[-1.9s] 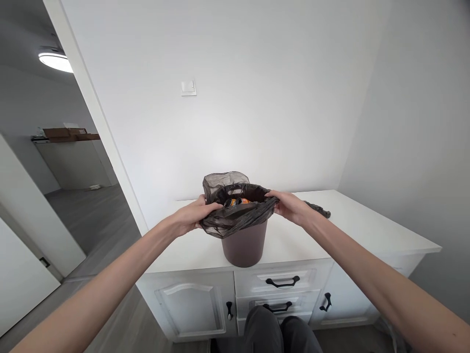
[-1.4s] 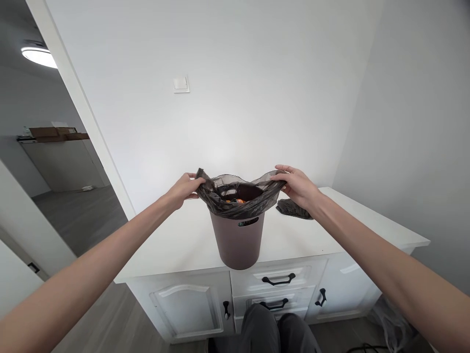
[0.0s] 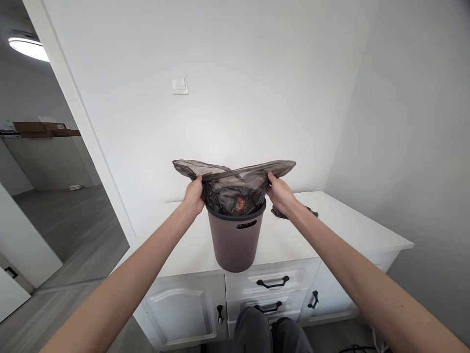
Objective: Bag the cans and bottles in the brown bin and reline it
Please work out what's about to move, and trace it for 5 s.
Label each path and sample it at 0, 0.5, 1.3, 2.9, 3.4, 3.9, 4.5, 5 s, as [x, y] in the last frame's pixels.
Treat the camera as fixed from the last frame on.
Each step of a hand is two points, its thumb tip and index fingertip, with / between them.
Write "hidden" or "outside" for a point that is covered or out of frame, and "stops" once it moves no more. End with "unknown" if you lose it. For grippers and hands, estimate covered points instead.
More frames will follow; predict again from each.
black bag of cans and bottles: [235, 192] [236, 198] [235, 200] [235, 197] [239, 201] [240, 199] [239, 202] [235, 200]
left hand: [207, 175]/[210, 175] [206, 176]/[202, 176] [235, 178]/[233, 191] [226, 164]/[220, 178] [237, 191]/[215, 157] [236, 192]/[239, 191] [231, 188]/[231, 193] [234, 166]/[243, 185]
right hand: [266, 172]/[263, 175] [263, 159]/[263, 166] [240, 167]/[245, 176] [229, 172]/[233, 171] [233, 162]/[228, 187] [236, 161]/[246, 181] [251, 187]/[246, 181] [253, 178]/[242, 180]

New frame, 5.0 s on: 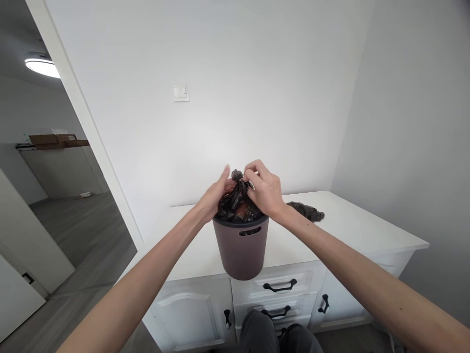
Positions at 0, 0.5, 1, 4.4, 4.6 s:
brown plastic bin: [242, 243] [242, 243] [242, 243] [232, 212] [230, 214]
black bag of cans and bottles: [238, 203] [239, 206] [235, 204] hidden [331, 216]
left hand: [235, 170]/[245, 189] [240, 173]/[239, 180] [225, 173]/[218, 182] [240, 211]/[233, 199] [240, 214]/[234, 196]
right hand: [254, 181]/[244, 183] [251, 188]/[245, 192] [262, 203]/[268, 206] unknown

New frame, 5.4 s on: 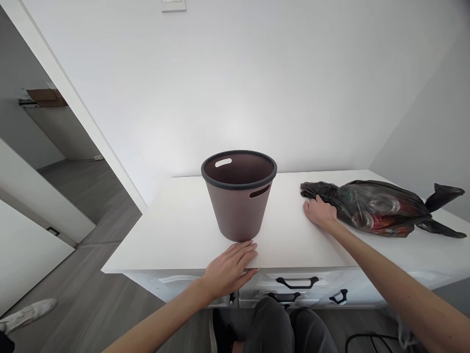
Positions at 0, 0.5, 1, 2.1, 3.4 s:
empty black bin liner: [319, 192] [300, 225] outside outside hidden
left hand: [256, 272]/[260, 254] [257, 279]/[263, 262] [336, 340]/[327, 301] outside/[282, 346] outside
right hand: [307, 202]/[311, 205] [306, 245]/[300, 242] [445, 325]/[409, 310] [334, 326]/[331, 314] outside

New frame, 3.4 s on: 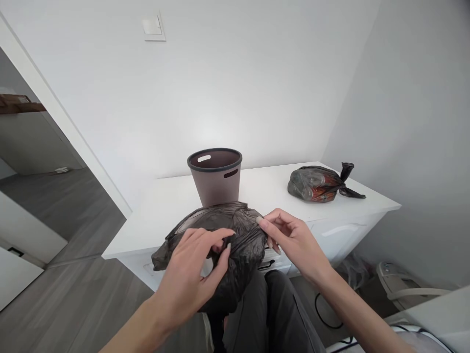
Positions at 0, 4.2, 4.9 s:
empty black bin liner: [220, 250] [197, 154] [212, 172]
left hand: [227, 250]/[236, 237] [188, 160]/[194, 151] [178, 156]/[176, 163]

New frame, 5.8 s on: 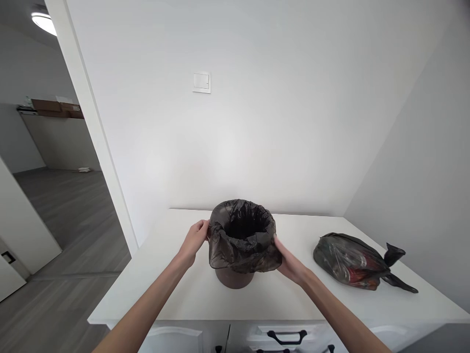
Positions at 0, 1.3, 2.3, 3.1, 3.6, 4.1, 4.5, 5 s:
brown plastic bin: [236, 259] [283, 221] [306, 217] stops
empty black bin liner: [242, 236] [287, 208] [312, 205] stops
left hand: [212, 220]/[211, 232] [189, 275]/[187, 269] [193, 284]/[192, 272] [193, 283]/[192, 272] [194, 281]/[193, 271] [192, 282]/[193, 271] stops
right hand: [272, 235]/[260, 228] [283, 210]/[293, 213] [276, 282]/[276, 267] [278, 284]/[277, 268] [278, 284]/[277, 268] [279, 287]/[276, 270] [280, 296]/[277, 278] [323, 279]/[314, 263]

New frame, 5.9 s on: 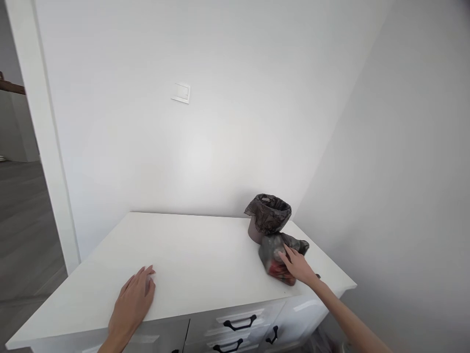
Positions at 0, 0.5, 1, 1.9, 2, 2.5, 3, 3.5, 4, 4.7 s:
black bag of cans and bottles: [280, 258] [256, 257] [250, 255] [209, 259] [205, 260] [206, 264] [218, 265] [224, 268] [221, 276] [224, 273]
right hand: [281, 253]/[284, 245] [286, 265]/[284, 264] [259, 266]/[261, 271] [223, 255]/[223, 271] [221, 258]/[219, 274] [218, 272]/[219, 277] [245, 264]/[245, 272] [240, 284]/[244, 273] [240, 275]/[241, 278] [258, 275]/[259, 275]

